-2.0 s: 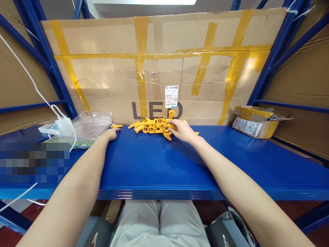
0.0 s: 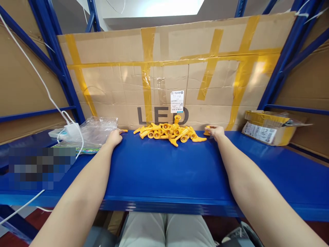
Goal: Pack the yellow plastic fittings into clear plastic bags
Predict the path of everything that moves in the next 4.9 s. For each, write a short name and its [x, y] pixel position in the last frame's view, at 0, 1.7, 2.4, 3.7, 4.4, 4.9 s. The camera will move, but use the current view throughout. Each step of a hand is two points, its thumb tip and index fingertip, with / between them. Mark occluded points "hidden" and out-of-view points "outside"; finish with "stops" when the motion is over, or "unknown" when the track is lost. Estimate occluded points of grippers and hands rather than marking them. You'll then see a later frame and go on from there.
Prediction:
yellow flared plastic cap: [208, 130] hidden hidden [198, 129] stops
yellow T-handle corkscrew: [198, 139] [197, 131] [168, 129] [162, 131] stops
yellow flared plastic cap: hidden [193, 119] [184, 120] [176, 133] [175, 135] [177, 136]
left hand: [118, 137]/[126, 131] [133, 123]/[141, 121] [170, 135]/[169, 123] [161, 134]/[164, 125] [159, 133]/[164, 120] [162, 132]/[165, 123]
right hand: [204, 128]/[208, 127] [190, 127]/[193, 124] [175, 124]/[174, 123] [173, 135]/[175, 136] [169, 136]/[172, 139] [171, 138]/[174, 145]

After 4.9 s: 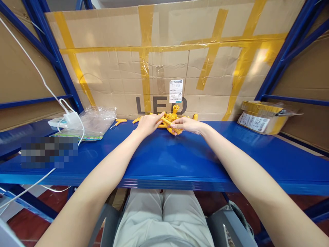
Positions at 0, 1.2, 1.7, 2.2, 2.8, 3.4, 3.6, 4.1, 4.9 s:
yellow T-handle corkscrew: [161, 119] [158, 120] [160, 122] [158, 123] [143, 113] [133, 120] [134, 120] [130, 116] [123, 120]
yellow flared plastic cap: [175, 124] [174, 119] [170, 121] [169, 122] [188, 118] [202, 123] stops
left hand: [160, 121]/[164, 113] [162, 122]/[161, 123] [163, 125]/[162, 127] [159, 124]/[158, 127] [142, 115]/[145, 113] [134, 119]/[134, 118] [133, 119]/[134, 118] [127, 119]/[129, 116] [122, 122]/[123, 119]
right hand: [169, 126]/[172, 133] [176, 117]/[172, 117] [170, 122]/[168, 123] [169, 124]/[169, 125] [187, 117]/[186, 113] [200, 125]/[203, 120] [202, 125]/[203, 122] [198, 126]/[198, 127] [199, 127]/[198, 127]

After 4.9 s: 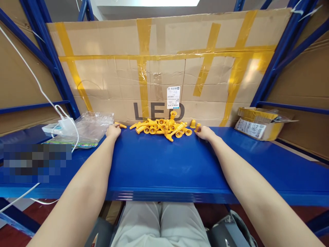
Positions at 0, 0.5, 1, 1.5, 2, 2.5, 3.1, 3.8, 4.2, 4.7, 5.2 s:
yellow flared plastic cap: hidden hidden hidden hidden hidden hidden hidden [187, 123] [182, 124] [183, 125] [179, 116]
left hand: [119, 127]/[120, 125] [119, 133]/[122, 130] [118, 134]/[120, 130] [118, 133]/[121, 129] [122, 130]/[126, 126] [123, 129]/[128, 126] [124, 129]/[129, 126] [124, 127]/[129, 125] [124, 127]/[130, 125] [140, 120]/[147, 118] [163, 126]/[165, 113]
right hand: [197, 133]/[196, 133] [197, 133]/[196, 133] [197, 133]/[196, 132] [197, 134]/[195, 131] [199, 131]/[199, 129] [197, 129]/[196, 127] [197, 129]/[195, 129] [187, 128]/[185, 126] [184, 131]/[179, 123] [187, 125]/[180, 123] [185, 117]/[177, 111]

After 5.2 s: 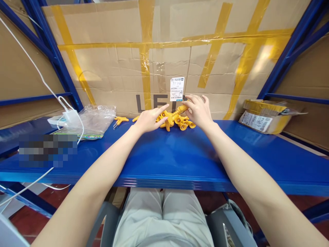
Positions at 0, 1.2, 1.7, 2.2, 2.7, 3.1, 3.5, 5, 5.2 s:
yellow T-handle corkscrew: [169, 117] [158, 113] [159, 115] [159, 113] [154, 116] [133, 106] hidden [121, 119] [121, 119]
yellow flared plastic cap: [182, 108] [176, 112] [175, 113] [176, 113] [178, 112] [177, 112] [177, 113] [204, 120] [204, 120]
left hand: [166, 118]/[168, 105] [161, 116]/[161, 111] [161, 118]/[161, 114] [161, 116]/[162, 112] [154, 120]/[156, 117] [134, 112]/[135, 106] unknown
right hand: [189, 109]/[181, 104] [177, 114]/[173, 112] [175, 114]/[173, 112] [175, 115]/[174, 114] [180, 113]/[176, 111] [178, 114]/[175, 113] [177, 115]/[175, 114] [205, 122]/[207, 122] [202, 125]/[202, 125]

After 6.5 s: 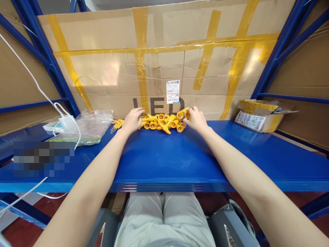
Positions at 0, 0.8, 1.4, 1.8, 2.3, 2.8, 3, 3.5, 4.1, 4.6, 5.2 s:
yellow T-handle corkscrew: [179, 115] [149, 113] [151, 115] [142, 111] [133, 108] [119, 107] [122, 107] [123, 121] [124, 122] stops
yellow flared plastic cap: [187, 113] [169, 113] [170, 118] [172, 118] [172, 118] [172, 119] [172, 118] [187, 111] [201, 122] [197, 120] [197, 119]
left hand: [140, 117]/[145, 111] [151, 116]/[152, 108] [152, 118]/[153, 111] [143, 116]/[145, 113] [138, 118]/[137, 106] [129, 118]/[126, 107] [126, 119]/[127, 109] [125, 129]/[127, 124] [127, 130]/[128, 126] stops
right hand: [186, 118]/[185, 114] [169, 117]/[167, 112] [168, 121]/[168, 117] [172, 121]/[171, 119] [172, 122]/[172, 119] [172, 121]/[172, 119] [172, 122]/[172, 120] [184, 112]/[187, 113] [201, 125]/[202, 125] [194, 127]/[194, 126] [182, 123]/[177, 116]

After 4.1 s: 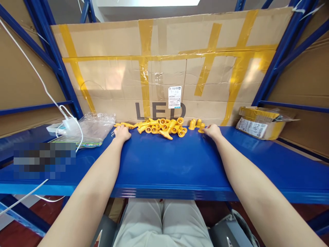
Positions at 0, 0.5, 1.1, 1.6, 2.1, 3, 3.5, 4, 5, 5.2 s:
yellow T-handle corkscrew: hidden hidden hidden hidden [181, 121] [154, 120] [155, 121] stops
yellow flared plastic cap: [180, 121] [180, 121] [180, 122] [180, 122] [187, 116] [172, 119] [171, 123] [170, 124] [171, 124] [173, 122]
left hand: [128, 133]/[130, 129] [129, 133]/[130, 128] [129, 132]/[131, 128] [131, 129]/[133, 127] [140, 121]/[145, 115] [156, 123]/[157, 116] [156, 126]/[159, 119] stops
right hand: [202, 130]/[203, 130] [195, 132]/[195, 131] [184, 128]/[178, 121] [176, 133]/[172, 129] [185, 118]/[184, 114] [169, 120]/[169, 114] [170, 127]/[169, 124] [169, 127]/[169, 126] [171, 126]/[169, 124] [174, 124]/[170, 121]

